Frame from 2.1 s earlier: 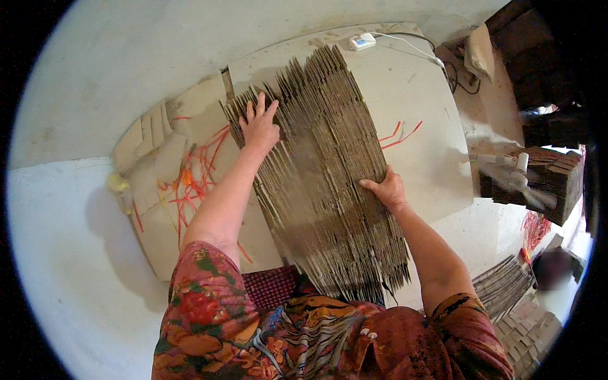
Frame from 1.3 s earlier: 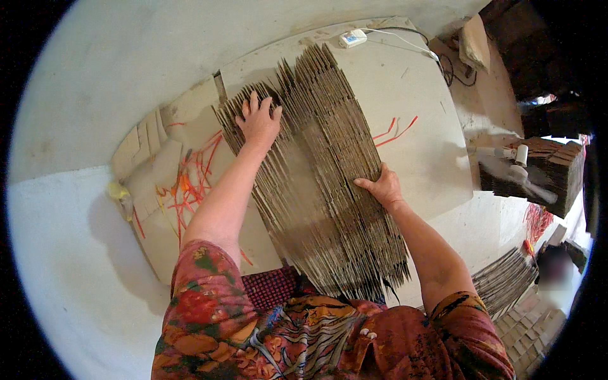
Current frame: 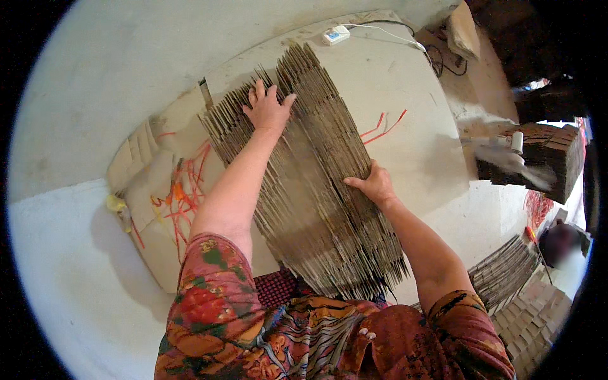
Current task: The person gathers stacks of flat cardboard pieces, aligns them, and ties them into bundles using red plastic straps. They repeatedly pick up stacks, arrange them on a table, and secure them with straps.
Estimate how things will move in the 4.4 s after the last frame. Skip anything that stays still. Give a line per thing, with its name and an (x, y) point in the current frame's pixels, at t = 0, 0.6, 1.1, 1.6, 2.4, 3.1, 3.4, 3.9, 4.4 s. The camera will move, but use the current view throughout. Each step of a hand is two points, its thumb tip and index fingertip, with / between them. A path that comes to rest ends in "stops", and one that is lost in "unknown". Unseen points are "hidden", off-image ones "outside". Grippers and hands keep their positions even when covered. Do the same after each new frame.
stack of flat cardboard pieces: (304, 176) (308, 175) (307, 176) (308, 174) (320, 184) (320, 202) (320, 197) (294, 200) (284, 205)
thin bunch of cardboard sheets: hidden hidden hidden hidden (371, 151) (366, 169) (380, 173) (342, 160) (361, 165)
left hand: (288, 99)/(273, 87) (299, 95)/(287, 82) (299, 97)/(296, 77) (305, 93)/(297, 73) (302, 108)/(282, 86) (281, 216)/(281, 214) (300, 214)/(292, 206) (240, 194)/(236, 189) (220, 205)/(200, 199)
right hand: (348, 180)/(368, 167) (348, 181)/(368, 166) (349, 178)/(367, 165) (348, 179)/(368, 168) (375, 172)/(377, 164) (381, 193)/(372, 177) (391, 200)/(378, 186) (342, 170)/(337, 162) (377, 204)/(372, 189)

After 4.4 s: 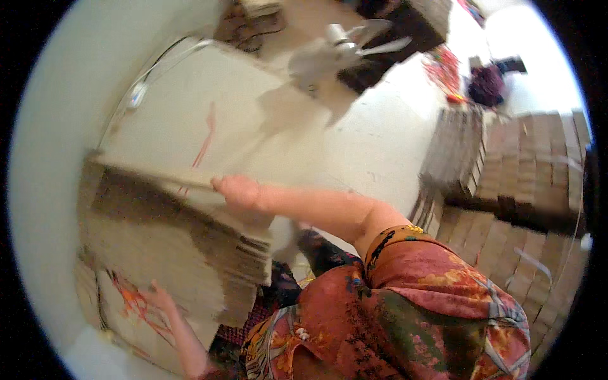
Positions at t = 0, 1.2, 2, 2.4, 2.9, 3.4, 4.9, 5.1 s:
stack of flat cardboard pieces: (166, 252) (303, 220) hidden hidden hidden hidden hidden hidden
thin bunch of cardboard sheets: (195, 180) (446, 226) (493, 161) hidden hidden hidden hidden hidden
left hand: (151, 281)/(138, 287) (380, 230)/(377, 227) (420, 166)/(414, 165) (450, 165)/(446, 165) (443, 147)/(439, 147) (454, 141)/(446, 141) (454, 132)/(450, 135) (457, 131)/(452, 134)
right hand: (232, 198)/(221, 189) (432, 265)/(440, 253) (484, 187)/(491, 182) (485, 156)/(488, 156) (472, 146)/(478, 149) (476, 150)/(482, 153) (478, 152)/(484, 155) (479, 155)/(484, 159)

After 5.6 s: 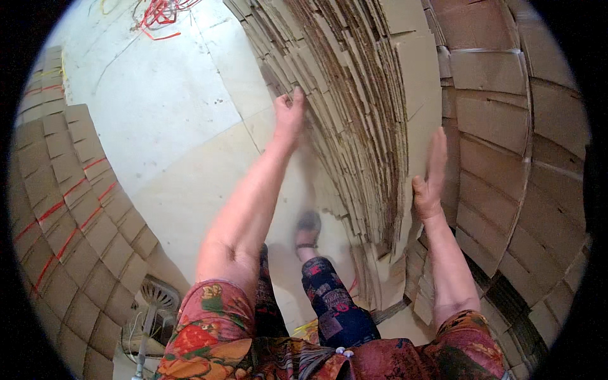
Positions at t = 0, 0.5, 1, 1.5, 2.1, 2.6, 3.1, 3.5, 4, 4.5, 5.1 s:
stack of slotted cardboard pieces: (359, 119) (345, 128) (194, 190) (216, 185) (219, 200) (214, 200) (220, 195) (213, 198) stops
left hand: (296, 90)/(292, 96) (271, 121)/(290, 116) (114, 205)/(140, 184) (172, 205)/(180, 201) (197, 230)/(184, 220) (160, 184)/(143, 170) unknown
right hand: (416, 179)/(438, 131) (427, 163)/(414, 142) (328, 183)/(304, 138) (257, 178)/(261, 170) (263, 210)/(268, 193) stops

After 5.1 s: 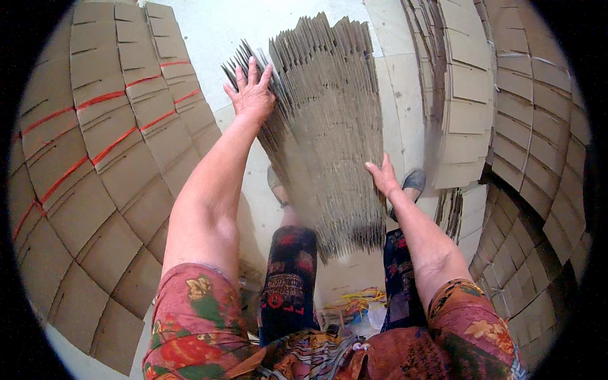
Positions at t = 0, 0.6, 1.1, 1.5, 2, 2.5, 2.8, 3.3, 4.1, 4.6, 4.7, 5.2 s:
small stack of slotted cardboard pieces: hidden hidden hidden hidden hidden hidden hidden hidden (359, 110) (367, 119) (373, 117) (416, 107)
left hand: (268, 92)/(271, 66) (277, 84)/(283, 62) (287, 78)/(283, 57) (302, 73)/(286, 54) (298, 72)/(294, 51) (302, 69)/(306, 46) (316, 64)/(302, 44) (314, 66)/(311, 45) (327, 69)/(322, 49) (327, 71)/(311, 47) (325, 72)/(310, 48) (320, 72)/(307, 49)
right hand: (368, 165)/(377, 152) (366, 165)/(379, 151) (365, 165)/(378, 150) (364, 165)/(378, 150) (363, 166)/(378, 151) (362, 166)/(375, 151) (362, 166)/(376, 150) (361, 166)/(375, 151) (360, 166)/(374, 150) (366, 164)/(380, 149) (372, 163)/(387, 149) (388, 123)/(410, 104)

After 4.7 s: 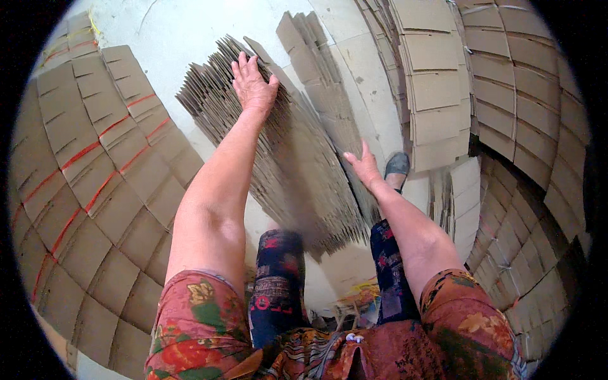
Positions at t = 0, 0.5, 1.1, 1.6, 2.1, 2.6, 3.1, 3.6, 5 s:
stack of slotted cardboard pieces: (280, 147) (283, 148) (286, 141) (254, 108) (236, 126) (230, 124) stops
small stack of slotted cardboard pieces: (337, 109) (372, 93) (368, 77) (368, 77) (368, 77) (368, 77) (381, 76) (337, 52) hidden
stack of slotted cardboard pieces: (429, 76) (429, 76) (429, 76) (429, 76) (429, 76) (429, 76) (429, 76) (429, 76) (417, 70)
left hand: (275, 77)/(255, 56) (270, 78)/(251, 58) (241, 168)/(266, 160) (202, 129)/(227, 114) (205, 169)/(224, 162) (288, 165)/(293, 154) (388, 108)/(356, 90) (344, 107)/(325, 92) (391, 59)/(385, 66)
right hand: (346, 156)/(361, 139) (347, 115)/(368, 90) (318, 144)/(327, 127) (250, 153)/(255, 103) (222, 167)/(217, 143) (347, 117)/(365, 98) (379, 126)/(388, 124) (407, 129)/(418, 108) (444, 61)/(463, 49)

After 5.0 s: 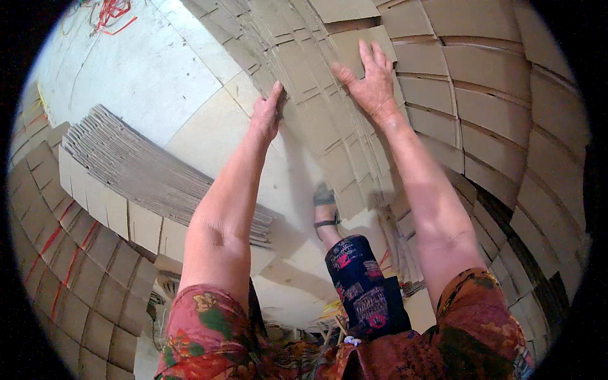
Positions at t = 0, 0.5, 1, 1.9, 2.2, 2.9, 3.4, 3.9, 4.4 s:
stack of slotted cardboard pieces: (318, 85) (244, 103) (259, 108) (241, 182) (344, 273) (355, 233) (337, 211) stops
left hand: (281, 85)/(282, 93) (218, 125)/(212, 121) (229, 113)/(215, 94) (248, 263)/(205, 191) (319, 315)/(291, 270) (345, 277)/(331, 261) (306, 254)/(299, 251) (271, 222)/(254, 203) (267, 205)/(256, 192)
right hand: (332, 72)/(367, 42) (291, 103)/(301, 80) (286, 95)/(294, 85) (423, 285)/(454, 174) (422, 318)/(445, 262) (394, 272)/(398, 244) (375, 238)/(387, 220) (377, 235)/(389, 216) (377, 234)/(388, 215)

